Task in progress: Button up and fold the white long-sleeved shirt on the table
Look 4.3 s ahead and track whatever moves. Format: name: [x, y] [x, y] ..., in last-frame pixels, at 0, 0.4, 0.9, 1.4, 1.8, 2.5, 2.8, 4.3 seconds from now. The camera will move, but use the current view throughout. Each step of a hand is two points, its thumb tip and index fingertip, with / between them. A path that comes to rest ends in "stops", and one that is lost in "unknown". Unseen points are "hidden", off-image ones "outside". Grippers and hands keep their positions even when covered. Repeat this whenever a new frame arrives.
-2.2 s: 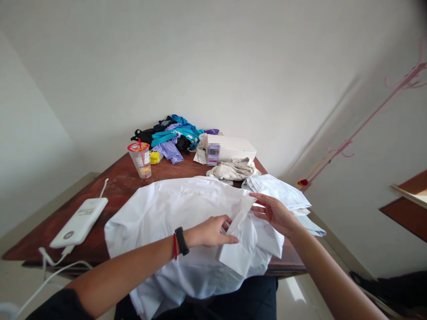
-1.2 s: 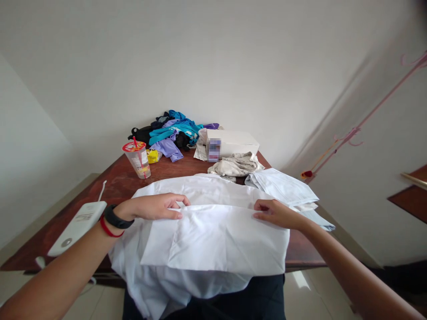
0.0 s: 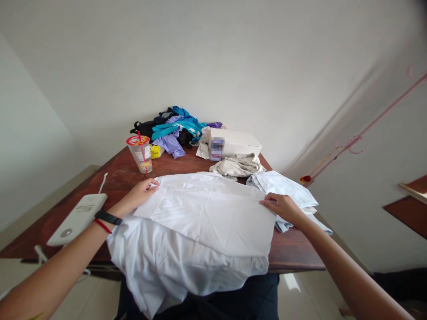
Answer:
white long-sleeved shirt: [193, 235] [191, 235] [186, 220] [194, 238] [192, 234] [194, 237] [196, 241] [199, 245]
left hand: [161, 188]/[159, 187] [160, 189]/[160, 181] [213, 259]/[226, 235] [259, 201]/[258, 190] [252, 186]/[250, 184] [278, 199]/[263, 197] [271, 196]/[265, 197] [280, 200]/[268, 200]
right hand: [261, 201]/[265, 206] [254, 210]/[252, 198] [262, 262]/[270, 242] [273, 259]/[276, 270] [282, 254]/[277, 260] [280, 252]/[283, 262] [282, 256]/[288, 272] [284, 263]/[286, 273]

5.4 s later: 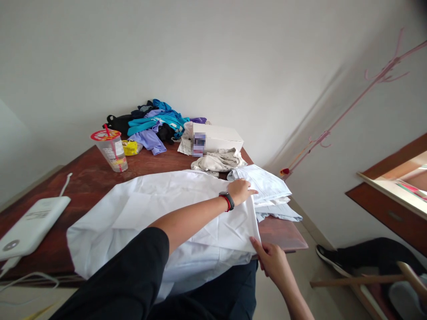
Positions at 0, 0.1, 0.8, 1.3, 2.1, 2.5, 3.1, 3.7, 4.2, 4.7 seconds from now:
white long-sleeved shirt: [179, 247] [180, 248] [185, 247] [187, 247] [171, 253] [176, 236] [176, 240] [173, 241] stops
left hand: [260, 192]/[250, 191] [261, 191]/[250, 191] [267, 189]/[255, 191] [266, 187]/[256, 189] [208, 217]/[208, 196] [174, 220]/[174, 200] unknown
right hand: [252, 236]/[261, 261] [252, 236]/[261, 261] [256, 225]/[260, 236] [256, 219]/[258, 215] [242, 214]/[244, 200] [231, 205]/[235, 192] [232, 203]/[239, 190] stops

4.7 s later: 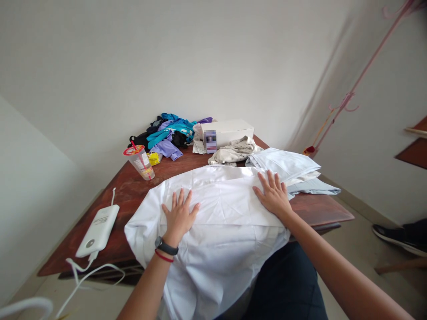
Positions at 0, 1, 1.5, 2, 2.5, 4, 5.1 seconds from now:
white long-sleeved shirt: [208, 231] [211, 240] [214, 238] [212, 238] [211, 237] [211, 239] [217, 233]
left hand: [197, 203]/[191, 191] [227, 204]/[222, 187] unknown
right hand: [256, 187]/[259, 173] [235, 201]/[236, 184] [236, 202]/[237, 187] [247, 205]/[245, 190] [255, 200]/[255, 186] [255, 196]/[259, 179] [269, 218]/[256, 184]

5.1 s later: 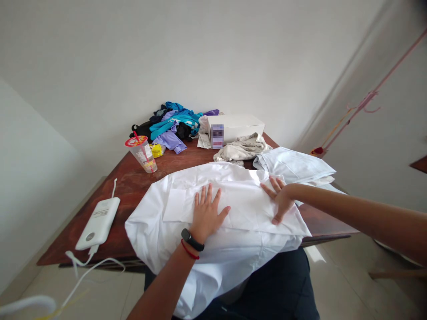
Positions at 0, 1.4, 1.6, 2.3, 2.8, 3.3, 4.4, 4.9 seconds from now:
white long-sleeved shirt: [220, 233] [216, 225] [215, 228] [215, 233] [217, 239] [211, 242] [210, 239] [207, 239]
left hand: [228, 207]/[220, 190] [143, 223]/[130, 207] [141, 230]/[125, 217] [141, 225]/[138, 213] [123, 231]/[131, 213] [130, 230]/[105, 213] [105, 242]/[50, 229] [83, 196]/[30, 189]
right hand: [275, 222]/[262, 184] [276, 229]/[262, 185] [275, 228]/[261, 185] [237, 214]/[233, 203] [236, 212]/[233, 202] [237, 213]/[233, 203] [238, 211]/[234, 204] [237, 215]/[232, 204]

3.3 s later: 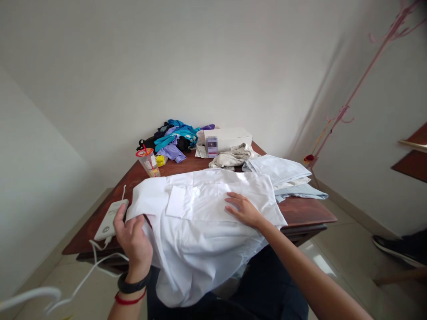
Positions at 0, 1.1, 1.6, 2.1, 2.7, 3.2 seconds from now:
white long-sleeved shirt: [204, 228] [203, 228] [200, 225] [198, 225] [199, 227] [215, 225]
left hand: [143, 214]/[124, 204] [123, 225]/[86, 214] [113, 188]/[80, 183] [102, 202]/[61, 198] [162, 195]/[165, 193] [209, 221]/[211, 219]

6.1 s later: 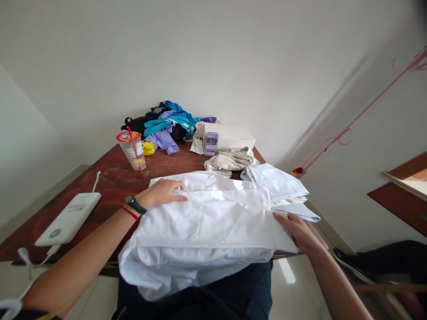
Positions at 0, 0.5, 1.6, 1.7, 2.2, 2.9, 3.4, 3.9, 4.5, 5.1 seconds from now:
white long-sleeved shirt: [204, 229] [209, 229] [201, 230] [202, 230] [200, 229] [201, 233] [200, 236] [196, 243] stops
left hand: [187, 199]/[183, 191] [175, 185]/[162, 187] [162, 181]/[149, 182] [160, 181]/[148, 181] [186, 209]/[187, 194] [186, 208]/[185, 191] [186, 208]/[185, 191] [201, 215]/[200, 195] [199, 227]/[203, 208] [176, 245]/[180, 222]
right hand: [272, 215]/[270, 214] [277, 210]/[276, 218] [266, 209]/[272, 220] [266, 209]/[273, 220] [268, 205]/[270, 210] [264, 209]/[268, 215] [264, 209]/[268, 215] [262, 211]/[262, 205] [238, 222]/[240, 205] [257, 224]/[252, 221]

